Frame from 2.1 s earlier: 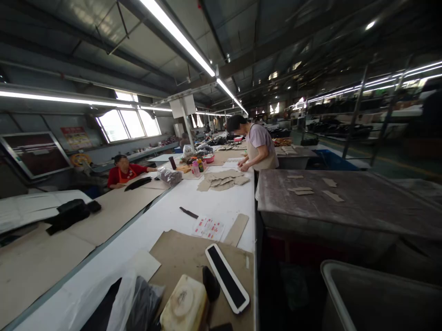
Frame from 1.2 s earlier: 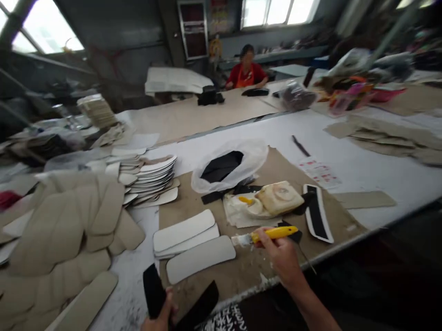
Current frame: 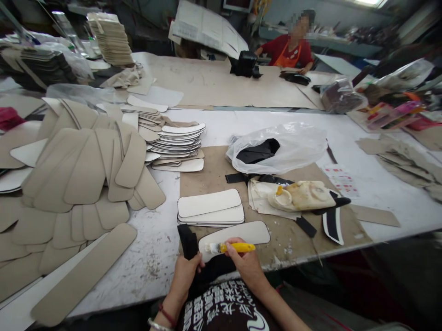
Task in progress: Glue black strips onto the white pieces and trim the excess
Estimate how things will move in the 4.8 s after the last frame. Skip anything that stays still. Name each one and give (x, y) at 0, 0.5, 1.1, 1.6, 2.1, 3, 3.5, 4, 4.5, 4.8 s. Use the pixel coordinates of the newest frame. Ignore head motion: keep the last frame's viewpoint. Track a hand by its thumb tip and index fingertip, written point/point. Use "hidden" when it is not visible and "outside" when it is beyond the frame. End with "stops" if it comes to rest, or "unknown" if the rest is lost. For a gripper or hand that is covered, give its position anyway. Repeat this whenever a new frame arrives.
yellow-handled glue brush: (232, 247) (255, 249) (275, 257) (249, 258) (233, 259) (243, 257) (288, 253) (299, 254) (259, 278) (254, 276)
bunch of black strips: (189, 244) (190, 248) (184, 253) (188, 250) (188, 250) (191, 251) (192, 251) (189, 258) (223, 289) (220, 285)
left hand: (202, 252)/(203, 266) (203, 257)/(197, 272) (196, 265)/(188, 282) (198, 261)/(193, 272) (197, 263)/(195, 269) (206, 259)/(205, 277) (206, 258)/(206, 276) (205, 265)/(201, 268) (248, 294)/(252, 309) (250, 297)/(247, 304)
right hand: (228, 244)/(226, 245) (251, 246)/(248, 244) (270, 254)/(265, 245) (249, 255)/(243, 246) (227, 257)/(223, 255) (241, 254)/(237, 254) (285, 250)/(279, 243) (297, 251)/(291, 248) (246, 292)/(244, 288) (242, 273)/(249, 284)

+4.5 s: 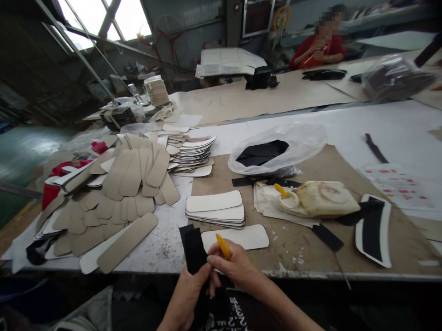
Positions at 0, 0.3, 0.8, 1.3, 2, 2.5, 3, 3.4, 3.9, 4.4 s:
yellow-handled glue brush: (225, 251) (226, 252) (241, 254) (250, 268) (294, 272) (331, 287) (248, 292) (250, 271) (211, 240) (206, 237)
bunch of black strips: (194, 251) (197, 252) (205, 257) (211, 256) (197, 266) (169, 266) (221, 288) (220, 269) (184, 239) (190, 233)
black strip: hidden hidden hidden hidden (253, 273) (271, 281) (235, 281) (235, 270) (212, 246) (208, 245)
left hand: (212, 258)/(217, 274) (217, 264)/(217, 273) (218, 268)/(221, 280) (229, 266)/(229, 269) (213, 276)/(214, 284) (184, 268)/(183, 278) (237, 308)/(237, 302) (238, 288)/(237, 292) (195, 242)/(198, 243) (201, 241)/(203, 242)
right hand: (210, 256)/(213, 256) (216, 248)/(221, 258) (227, 243)/(231, 251) (232, 252)/(240, 260) (277, 255)/(287, 263) (315, 264)/(321, 270) (238, 293)/(242, 303) (238, 264)/(240, 276) (212, 240)/(212, 240) (207, 239)/(209, 237)

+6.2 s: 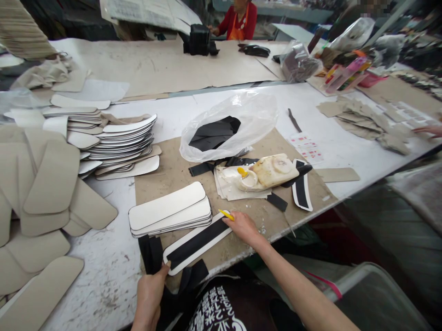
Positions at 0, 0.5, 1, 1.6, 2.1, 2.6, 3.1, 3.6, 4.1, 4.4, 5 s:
yellow-handled glue brush: (229, 216) (246, 211) (248, 233) (205, 190) (205, 191) (206, 184) (234, 226) (200, 263) (203, 255) (226, 242) (215, 256)
bunch of black strips: hidden (151, 254) (122, 248) (73, 238) (110, 211) (123, 239) (139, 273) (149, 271) stops
white rounded piece: (199, 244) (200, 243) (202, 254) (157, 214) (158, 185) stops
black strip: (199, 244) (201, 242) (202, 254) (159, 214) (158, 185) stops
white rounded piece: (167, 205) (167, 205) (167, 205) (167, 205) (167, 203) (168, 200) (192, 254) (196, 250) stops
right hand: (225, 219)/(229, 222) (241, 210)/(240, 216) (233, 234)/(241, 239) (191, 194)/(201, 201) (199, 191)/(203, 197) (200, 186)/(202, 193) (228, 224)/(230, 230) (196, 253)/(194, 263) (195, 255)/(195, 254) (221, 241)/(218, 238) (218, 251)/(210, 245)

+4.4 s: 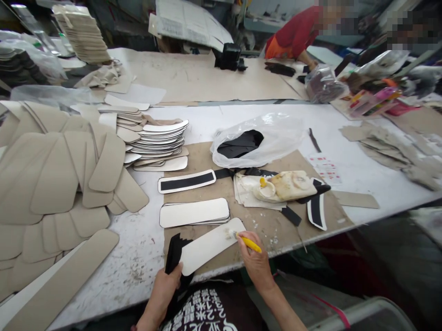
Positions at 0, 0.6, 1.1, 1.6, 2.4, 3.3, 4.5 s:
yellow-handled glue brush: (246, 241) (235, 251) (212, 263) (213, 253) (252, 233) (270, 235) (272, 228)
bunch of black strips: (175, 255) (177, 253) (175, 252) (175, 251) (177, 249) (155, 281) (185, 288)
left hand: (183, 261)/(177, 278) (185, 261)/(178, 278) (184, 260)/(179, 278) (182, 261)/(178, 278) (183, 259)/(180, 275) (189, 280)/(191, 287) (202, 287)/(204, 295)
right hand: (241, 239)/(238, 236) (238, 247)/(231, 241) (212, 258)/(204, 254) (205, 253)/(202, 253) (248, 232)/(245, 230) (282, 218)/(272, 228) (254, 231)/(258, 235)

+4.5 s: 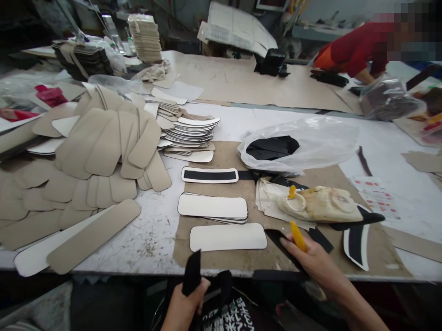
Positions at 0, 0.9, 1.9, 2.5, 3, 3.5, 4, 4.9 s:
yellow-handled glue brush: (299, 240) (201, 233) (258, 225) (262, 224) (260, 223) (259, 222) (272, 229) (279, 228)
bunch of black strips: (192, 273) (185, 224) (187, 224) (190, 223) (191, 222) (192, 221) (190, 223) (170, 221)
black strip: (283, 246) (227, 255) (223, 235) stops
left hand: (209, 277)/(209, 287) (193, 235)/(191, 250) (196, 234)/(192, 251) (205, 230)/(201, 240) unknown
right hand: (277, 238)/(281, 243) (202, 236)/(205, 236) (255, 229)/(256, 230) (260, 230)/(257, 229) unknown

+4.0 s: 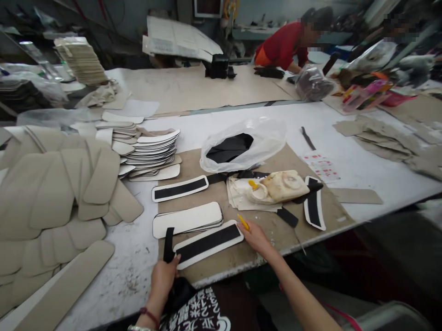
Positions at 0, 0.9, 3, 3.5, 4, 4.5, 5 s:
yellow-handled glue brush: (245, 224) (244, 224) (265, 190) (284, 182) (275, 192) (299, 203) (195, 257)
bunch of black strips: (169, 246) (141, 253) hidden hidden (143, 235) (150, 260) (166, 251)
white rounded piece: (208, 244) (202, 244) (181, 189) stops
black strip: (208, 244) (205, 245) (181, 189) stops
white rounded piece: (187, 219) (187, 219) (187, 219) (187, 219) (182, 224) (198, 257) (205, 244)
left hand: (181, 253)/(178, 273) (161, 258)/(154, 276) unknown
right hand: (239, 224)/(240, 229) (232, 221)/(234, 229) (256, 184)/(253, 194) (278, 181)/(276, 182) (270, 191)/(267, 191) (291, 200)/(288, 202) (192, 255)/(193, 253)

